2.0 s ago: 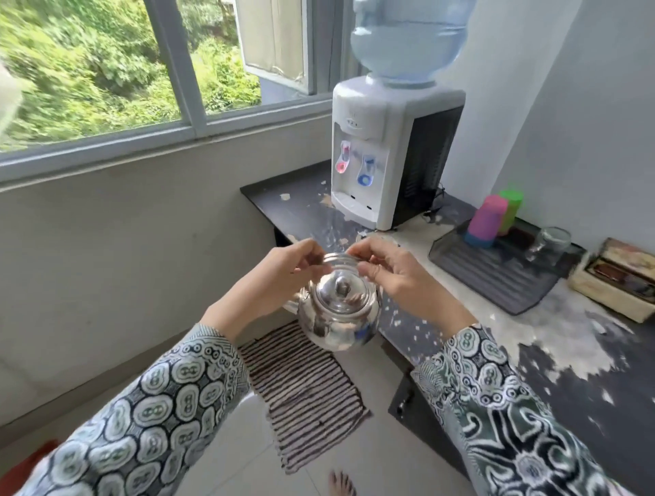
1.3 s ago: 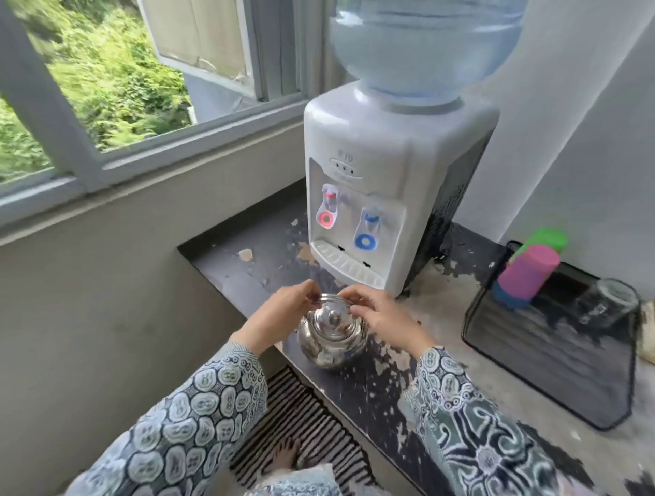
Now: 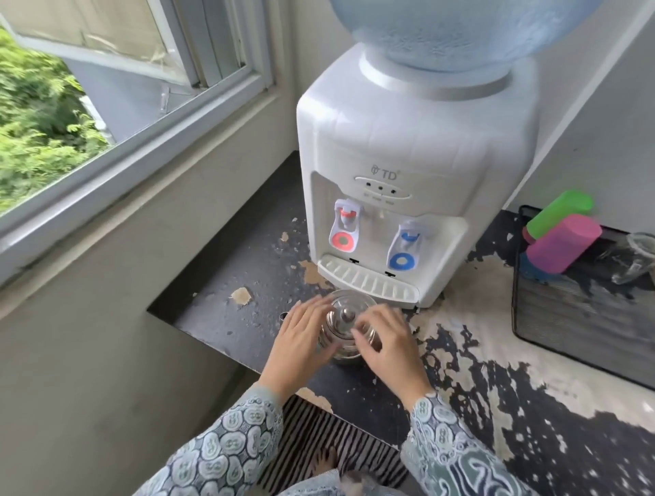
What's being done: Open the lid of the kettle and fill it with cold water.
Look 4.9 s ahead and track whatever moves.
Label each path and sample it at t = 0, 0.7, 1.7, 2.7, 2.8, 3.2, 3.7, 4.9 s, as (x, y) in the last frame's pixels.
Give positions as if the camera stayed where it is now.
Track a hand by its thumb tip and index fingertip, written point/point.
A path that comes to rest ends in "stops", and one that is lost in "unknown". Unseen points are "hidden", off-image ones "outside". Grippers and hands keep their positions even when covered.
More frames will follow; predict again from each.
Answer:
stainless steel kettle: (346, 327) (352, 341) (348, 337) (345, 331) (344, 329) (346, 325) (346, 324) (391, 291)
round steel kettle lid: (347, 315) (346, 313) (346, 313) (357, 297) (371, 299) (395, 347) hidden (400, 346)
left hand: (349, 342)/(336, 302) (364, 333)/(340, 282) (361, 331)/(335, 288) (355, 343)/(345, 286) (355, 343)/(344, 286) (353, 342)/(341, 285) (349, 358)/(339, 284) (380, 317)/(377, 254)
right hand: (350, 330)/(356, 321) (337, 315)/(347, 306) (342, 303)/(355, 313) (363, 284)/(362, 309) (383, 292)/(380, 311) (395, 349)/(407, 351) (376, 334)/(378, 323) (426, 281)/(426, 266)

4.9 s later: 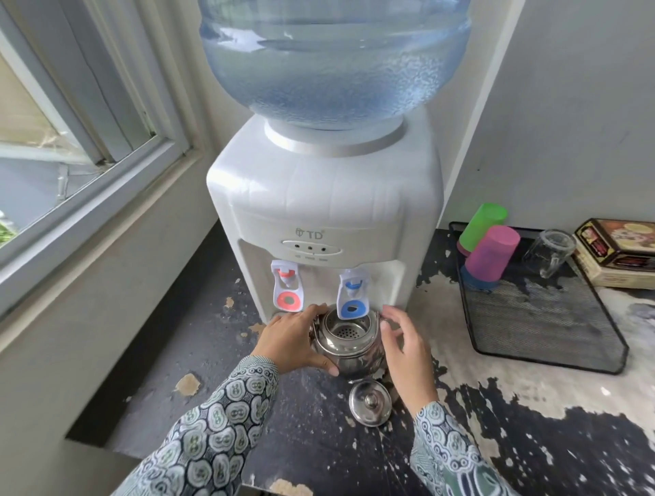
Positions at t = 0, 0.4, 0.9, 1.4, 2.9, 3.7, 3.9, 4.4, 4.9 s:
right hand: (380, 325)/(377, 308) (358, 325)/(362, 327) (391, 310)/(379, 326) (380, 332)/(379, 335) (366, 341)/(378, 336) (366, 342)/(376, 335) (366, 342)/(376, 335) (386, 320)/(388, 322) (391, 293)/(383, 307)

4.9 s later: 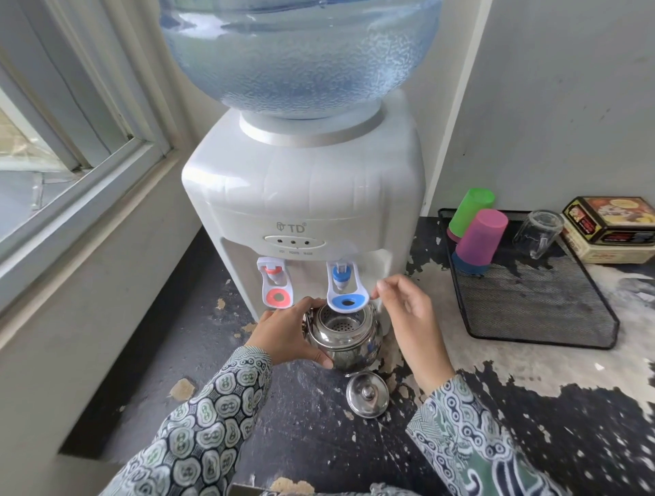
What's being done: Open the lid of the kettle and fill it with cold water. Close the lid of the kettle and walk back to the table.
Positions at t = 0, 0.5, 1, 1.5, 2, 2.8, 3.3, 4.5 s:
stainless steel kettle: (343, 335) (343, 335) (343, 337) (339, 339) (337, 342) (293, 401) stops
round steel kettle lid: (367, 394) (367, 394) (367, 394) (367, 394) (367, 394) (367, 394) (359, 389) (294, 389)
left hand: (337, 370)/(319, 303) (337, 370)/(320, 304) (336, 370)/(320, 303) (337, 370)/(320, 301) (326, 383)/(319, 303) (278, 459)/(282, 365) (282, 447)/(276, 357) (282, 439)/(283, 356)
right hand: (379, 283)/(372, 298) (368, 279)/(372, 304) (358, 297)/(363, 313) (357, 312)/(357, 308) (354, 345)/(366, 325) (320, 402)/(331, 382) (361, 394)/(368, 388) (278, 414)/(296, 366)

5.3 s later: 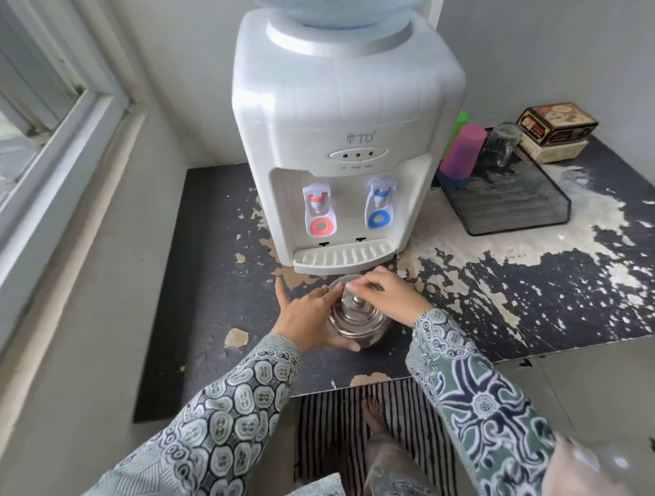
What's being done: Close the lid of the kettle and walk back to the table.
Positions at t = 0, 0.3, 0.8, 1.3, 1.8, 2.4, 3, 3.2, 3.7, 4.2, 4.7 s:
stainless steel kettle: (358, 315) (360, 313) (358, 315) (361, 316) (467, 338) outside outside hidden hidden hidden hidden
round steel kettle lid: (357, 304) (360, 303) (360, 303) (361, 305) (466, 322) outside outside outside hidden hidden outside
left hand: (360, 347)/(341, 280) (360, 341)/(341, 283) (349, 303)/(331, 300) (356, 292)/(341, 305) (487, 293)/(478, 308) outside unknown
right hand: (344, 287)/(350, 291) (357, 273)/(351, 292) (377, 266)/(354, 291) (377, 285)/(371, 292) (500, 303)/(498, 327) outside unknown

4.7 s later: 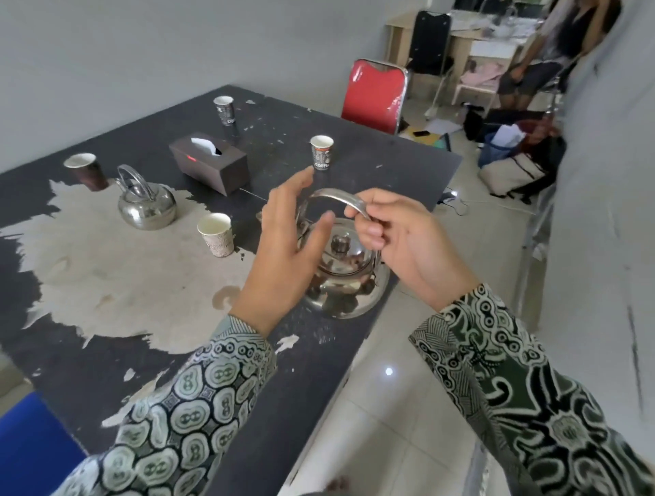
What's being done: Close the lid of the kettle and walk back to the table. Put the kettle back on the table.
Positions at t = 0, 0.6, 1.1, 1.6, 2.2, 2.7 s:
stainless steel kettle: (342, 268) (368, 119) (330, 52) (304, 74) (291, 121) (276, 117)
round steel kettle lid: (342, 246) (360, 111) (321, 41) (296, 70) (285, 120) (271, 116)
left hand: (332, 215)/(317, 174) (379, 141)/(368, 117) (340, 78)/(316, 45) (309, 99)/(294, 71) (291, 143)/(288, 125) (275, 140)/(273, 120)
right hand: (369, 206)/(350, 209) (372, 81)/(365, 79) (326, 9)/(320, 1) (297, 50)/(289, 48) (287, 110)/(281, 111) (277, 116)/(271, 115)

